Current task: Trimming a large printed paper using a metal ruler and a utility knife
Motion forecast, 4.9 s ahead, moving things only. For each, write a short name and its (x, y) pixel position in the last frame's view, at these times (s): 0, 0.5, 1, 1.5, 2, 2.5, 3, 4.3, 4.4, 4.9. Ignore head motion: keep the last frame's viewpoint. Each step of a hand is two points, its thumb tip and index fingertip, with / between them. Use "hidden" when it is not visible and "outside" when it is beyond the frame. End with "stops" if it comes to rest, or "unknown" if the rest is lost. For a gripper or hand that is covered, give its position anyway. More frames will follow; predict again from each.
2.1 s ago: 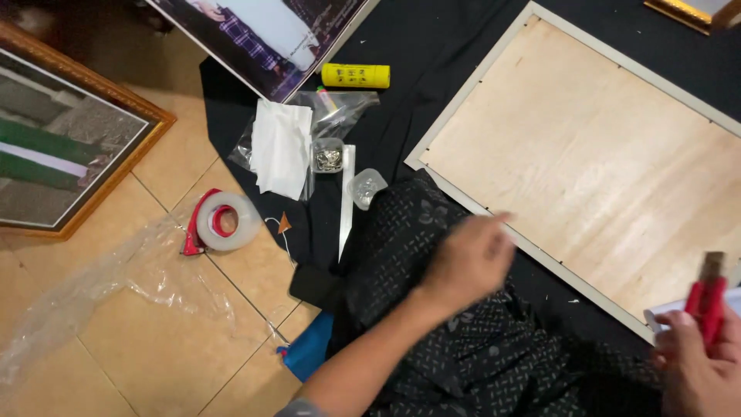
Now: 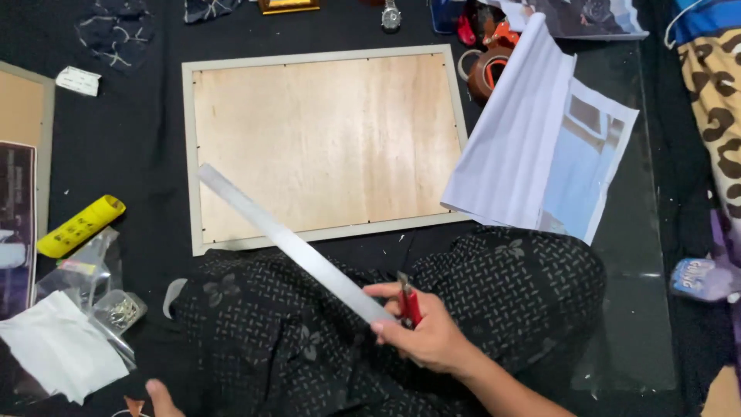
metal ruler: (303, 254) (302, 188) (429, 117) outside (651, 185) (645, 188) (656, 185) (650, 172) stops
red utility knife: (410, 301) (404, 292) (474, 275) (698, 321) (604, 244) (613, 263) (614, 258) (599, 265) stops
right hand: (378, 332)/(366, 295) (372, 305)/(371, 268) (432, 276)/(446, 238) (649, 290)/(687, 281) (595, 242)/(616, 239) (601, 264)/(629, 260) (596, 250)/(618, 236) (587, 262)/(607, 238) stops

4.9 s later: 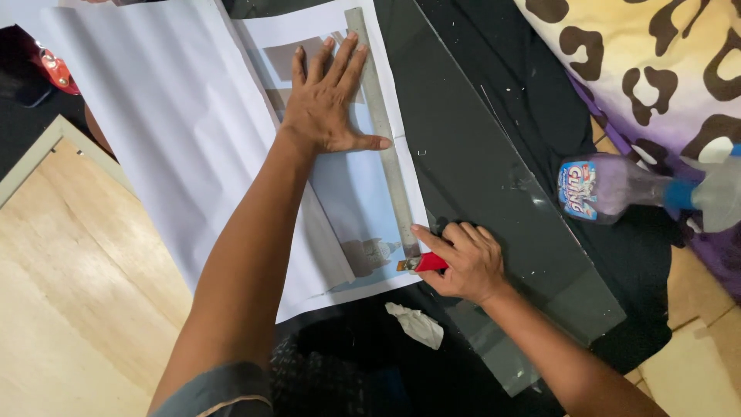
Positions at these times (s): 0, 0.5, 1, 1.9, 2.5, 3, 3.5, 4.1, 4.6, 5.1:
red utility knife: (428, 263) (429, 265) (432, 272) (431, 274) (430, 274) (430, 273) (430, 274) (437, 272) (433, 277) (431, 277)
right hand: (416, 263)/(414, 225) (419, 262)/(414, 227) (420, 268)/(415, 236) (419, 271)/(415, 239) (420, 270)/(415, 239) (420, 268)/(415, 237) (413, 269)/(414, 239) (424, 267)/(439, 249) (419, 269)/(422, 244) (418, 267)/(417, 243)

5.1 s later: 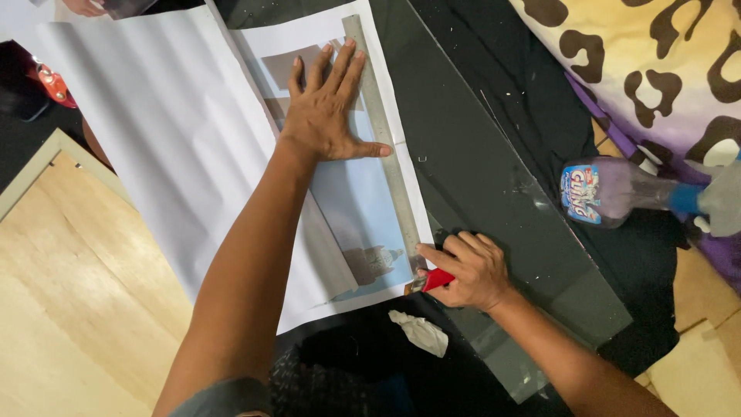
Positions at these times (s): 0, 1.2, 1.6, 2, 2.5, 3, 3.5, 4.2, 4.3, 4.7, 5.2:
red utility knife: (435, 279) (435, 281) (443, 284) (479, 250) (431, 323) stops
right hand: (422, 269)/(421, 246) (419, 270)/(420, 247) (424, 276)/(447, 258) (456, 236)/(469, 231) (421, 293)/(425, 290) (427, 288)/(424, 284) (424, 288)/(426, 289) stops

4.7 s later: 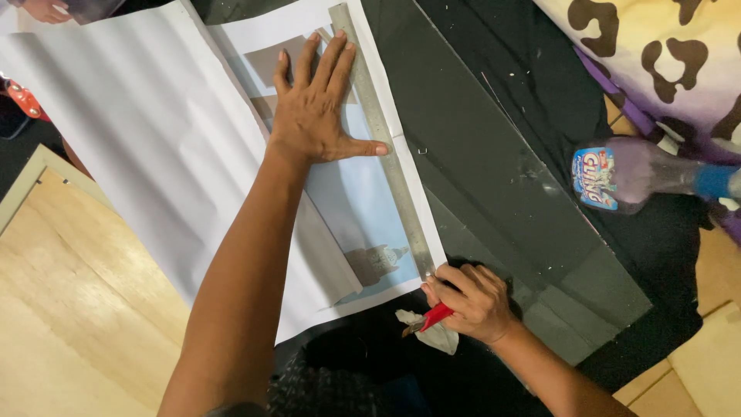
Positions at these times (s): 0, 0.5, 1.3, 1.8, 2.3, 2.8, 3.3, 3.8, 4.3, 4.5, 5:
red utility knife: (434, 315) (436, 316) (440, 296) (412, 79) (380, 40) (393, 25) (406, 27) (387, 32) (382, 37) (379, 30) (378, 43)
right hand: (428, 282)/(432, 283) (431, 279)/(435, 282) (433, 279)/(437, 265) (411, 110)/(422, 64) (385, 62)/(389, 32) (400, 47)/(406, 22) (407, 50)/(422, 38) (386, 61)/(398, 40) (382, 60)/(391, 44) (389, 52)/(380, 35) (383, 66)/(385, 31)

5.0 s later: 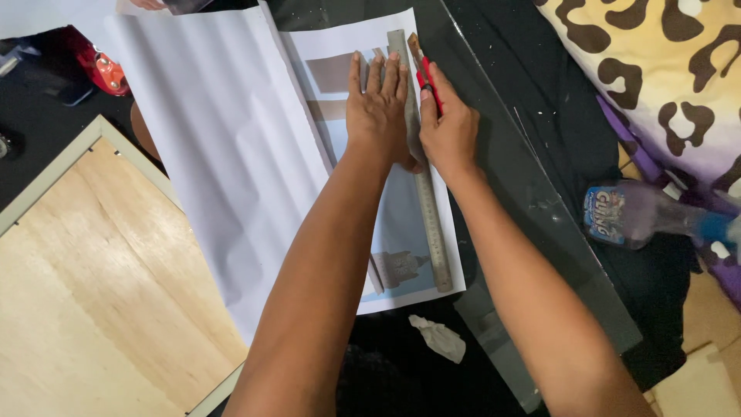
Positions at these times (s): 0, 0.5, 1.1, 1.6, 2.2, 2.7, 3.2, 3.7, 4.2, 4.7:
red utility knife: (426, 76) (422, 77) (415, 75) (420, 101) (424, 138) (431, 174) (433, 189) (435, 193) (441, 232) (442, 243)
left hand: (418, 172)/(400, 66) (417, 168)/(399, 68) (418, 166)/(402, 69) (413, 162)/(403, 70) (412, 176)/(398, 71) (411, 175)/(397, 67) (410, 173)/(395, 68) (424, 205)/(407, 126) (415, 196)/(405, 126) (419, 177)/(415, 161)
right hand: (427, 97)/(434, 67) (423, 99)/(429, 69) (419, 108)/(419, 74) (430, 132)/(425, 95) (434, 170)/(428, 135) (442, 208)/(436, 176) (435, 227)/(438, 189) (435, 229)/(440, 192) (442, 267)/(445, 232) (442, 277)/(446, 243)

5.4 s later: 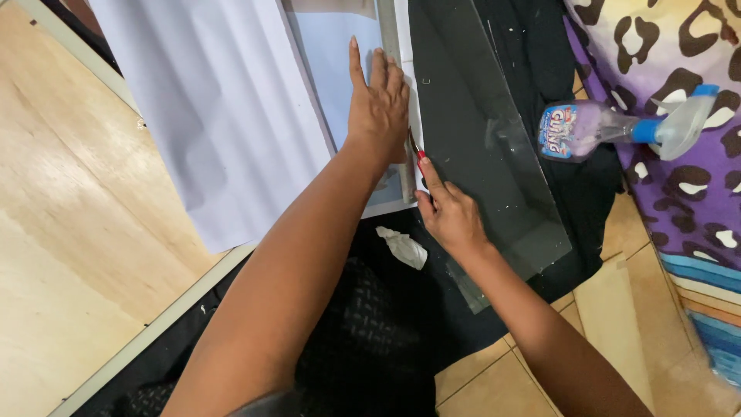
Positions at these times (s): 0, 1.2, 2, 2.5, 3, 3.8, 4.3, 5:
metal ruler: (395, 64) (391, 71) (392, 71) (392, 71) (394, 75) (404, 89) (419, 75) (509, 113)
red utility knife: (421, 160) (420, 220) (419, 220) (423, 223) (442, 169) (504, 266) (609, 386) (609, 386)
large printed paper: (261, 83) (261, 83) (261, 83) (261, 83) (261, 83) (277, 80) (296, 66) (311, 35)
left hand: (402, 145)/(395, 79) (393, 141)/(392, 78) (393, 137)/(392, 77) (392, 136)/(391, 75) (398, 164)/(394, 75) (267, 190)/(171, 156) (225, 207)/(205, 190) (171, 151)/(163, 127)
right hand: (423, 194)/(426, 160) (438, 252)/(431, 223) (438, 255)/(432, 223) (440, 255)/(446, 220) (423, 173)/(454, 164) (445, 177)/(478, 163) (416, 177)/(435, 161) (491, 172)/(502, 158)

